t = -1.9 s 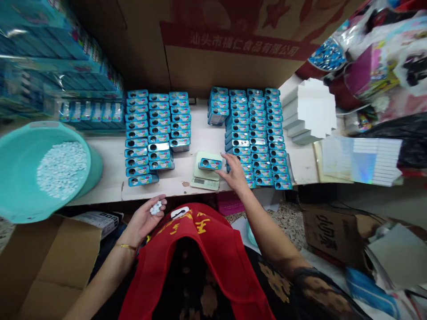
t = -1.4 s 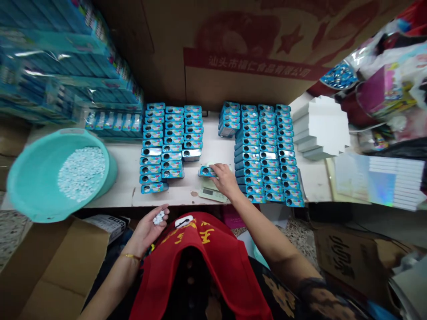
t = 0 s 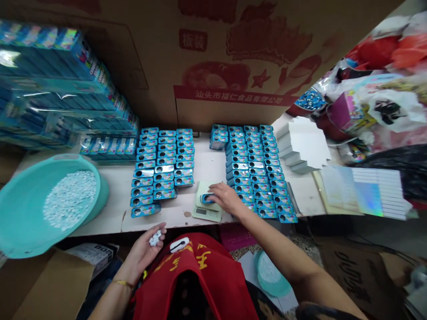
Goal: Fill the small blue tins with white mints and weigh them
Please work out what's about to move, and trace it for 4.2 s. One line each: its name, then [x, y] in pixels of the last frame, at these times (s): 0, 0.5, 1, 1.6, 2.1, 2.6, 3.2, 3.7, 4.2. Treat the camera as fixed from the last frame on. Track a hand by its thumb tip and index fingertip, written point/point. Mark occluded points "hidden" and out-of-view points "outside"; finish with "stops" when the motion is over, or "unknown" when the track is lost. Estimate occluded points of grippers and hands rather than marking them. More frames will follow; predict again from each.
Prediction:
handful of white mints: [156, 238] [151, 244] [174, 227] [174, 237] [172, 247] [179, 239] [180, 231] [168, 237] [171, 236]
left hand: [160, 230]/[164, 225] [153, 235]/[157, 228] [177, 219]/[182, 214] [177, 224]/[181, 222] [177, 232]/[180, 231] [182, 226]/[185, 225] [183, 220]/[191, 216] [170, 226]/[176, 220] [174, 225]/[179, 221]
right hand: [208, 195]/[206, 190] [216, 162]/[211, 163] [218, 192]/[213, 190] [185, 236]/[178, 230] [179, 244]/[175, 242] [186, 235]/[182, 234] [216, 200]/[211, 201] [228, 203]/[227, 194] [211, 206]/[212, 196]

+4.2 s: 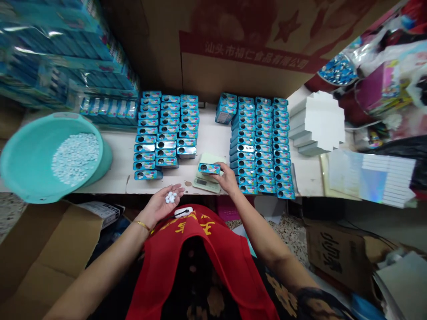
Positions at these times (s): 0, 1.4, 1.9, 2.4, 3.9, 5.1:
handful of white mints: [171, 196] [186, 183] [193, 171] [178, 202] hidden hidden
left hand: [174, 187]/[179, 184] [188, 177]/[190, 175] [194, 166]/[197, 162] [180, 191]/[184, 189] [182, 181]/[193, 181] [195, 175]/[201, 176]
right hand: [212, 174]/[214, 165] [192, 185]/[186, 182] [212, 165]/[207, 160] [182, 203]/[179, 199] [185, 197]/[180, 192] [201, 184]/[194, 180]

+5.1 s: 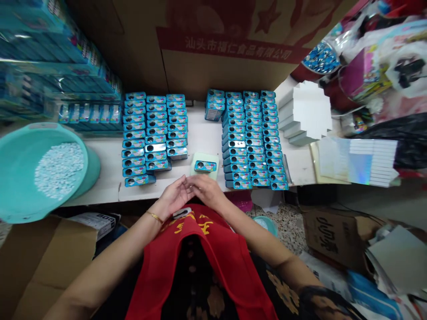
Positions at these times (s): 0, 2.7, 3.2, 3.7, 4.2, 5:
handful of white mints: hidden hidden [31, 188] [172, 193] [182, 188] [138, 211]
right hand: [194, 186]/[186, 183] [221, 192]/[217, 189] [201, 193]/[196, 192] [181, 189]/[176, 185] [203, 172]/[198, 170] [205, 172]/[203, 160]

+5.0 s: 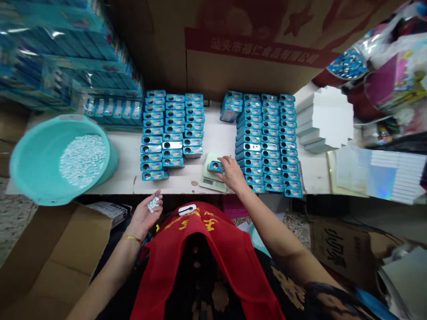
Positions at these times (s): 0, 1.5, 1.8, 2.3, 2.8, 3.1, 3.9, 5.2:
small blue tin: [217, 166] [174, 171] stops
small blue tin: [231, 108] [226, 111] [224, 116] [225, 137] [218, 165] [223, 165] stops
small blue tin: [233, 100] [229, 103] [228, 109] [229, 130] [233, 133] stops
small blue tin: [234, 94] [230, 95] [230, 103] [231, 123] stops
handful of white mints: [153, 204] [154, 213] [156, 212] [161, 200] [167, 199] [177, 200] [181, 204] [175, 202]
left hand: [156, 197]/[159, 192] [157, 205]/[156, 199] [159, 203]/[159, 198] [164, 193]/[166, 187] [170, 191]/[173, 187] [178, 189]/[182, 189] [185, 194]/[189, 192] [176, 194]/[182, 188]
right hand: [219, 173]/[218, 160] [227, 112]/[221, 102] [223, 119]/[221, 114] [228, 142]/[223, 141] [223, 167]/[218, 156] [186, 199]/[184, 191] [188, 203]/[186, 202] [194, 176]/[188, 169]

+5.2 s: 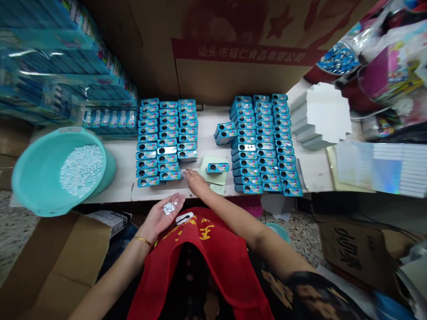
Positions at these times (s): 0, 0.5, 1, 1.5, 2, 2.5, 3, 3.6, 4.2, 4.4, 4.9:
handful of white mints: [170, 207] [158, 214] [175, 203] [176, 208] [185, 199] [182, 196] [168, 202] [176, 199] [179, 194] [181, 200] [177, 206]
left hand: [171, 199]/[177, 193] [160, 204]/[166, 197] [177, 193]/[182, 189] [179, 197]/[185, 194] [188, 189]/[191, 185] [186, 187]/[192, 183] [169, 193]/[175, 186] [176, 190]/[183, 184] [181, 184]/[188, 178] [183, 192]/[190, 185] [179, 198]/[186, 192]
right hand: [189, 180]/[183, 173] [185, 174]/[183, 175] [195, 190]/[190, 186] [182, 208]/[180, 207] [195, 194]/[189, 195] [217, 166]/[212, 165] [234, 165]/[233, 157] [196, 189]/[191, 185] [216, 169]/[214, 168] [194, 198]/[191, 197] [207, 185]/[204, 184]

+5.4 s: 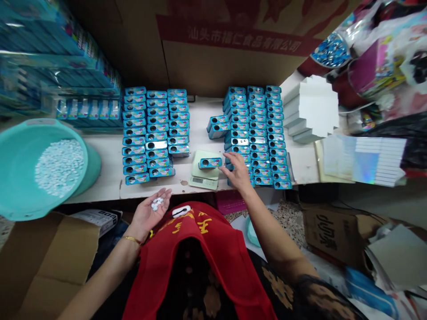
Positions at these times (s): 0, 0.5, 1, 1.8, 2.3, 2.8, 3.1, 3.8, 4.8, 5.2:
small blue tin: [211, 163] [207, 163] [176, 159] stops
small blue tin: [219, 129] [219, 129] [219, 129] [203, 163] [209, 163] stops
handful of white mints: [157, 204] [148, 207] [141, 211] [155, 201] [158, 201] [164, 199] [165, 199] [175, 209] [176, 196] [176, 191]
left hand: [158, 195]/[164, 187] [149, 200]/[153, 190] [143, 203]/[147, 193] [158, 195]/[160, 187] [160, 196]/[163, 189] [164, 196]/[167, 187] [166, 195]/[170, 186] [175, 198]/[178, 196] [178, 191]/[181, 188] [178, 184]/[182, 182]
right hand: [221, 166]/[222, 155] [212, 169]/[208, 157] [183, 162]/[179, 153] [207, 166]/[203, 164] [227, 162]/[223, 159] [222, 164]/[220, 154] [218, 166]/[216, 159] [177, 207]/[173, 203] [176, 203]/[171, 204] [202, 166]/[199, 165]

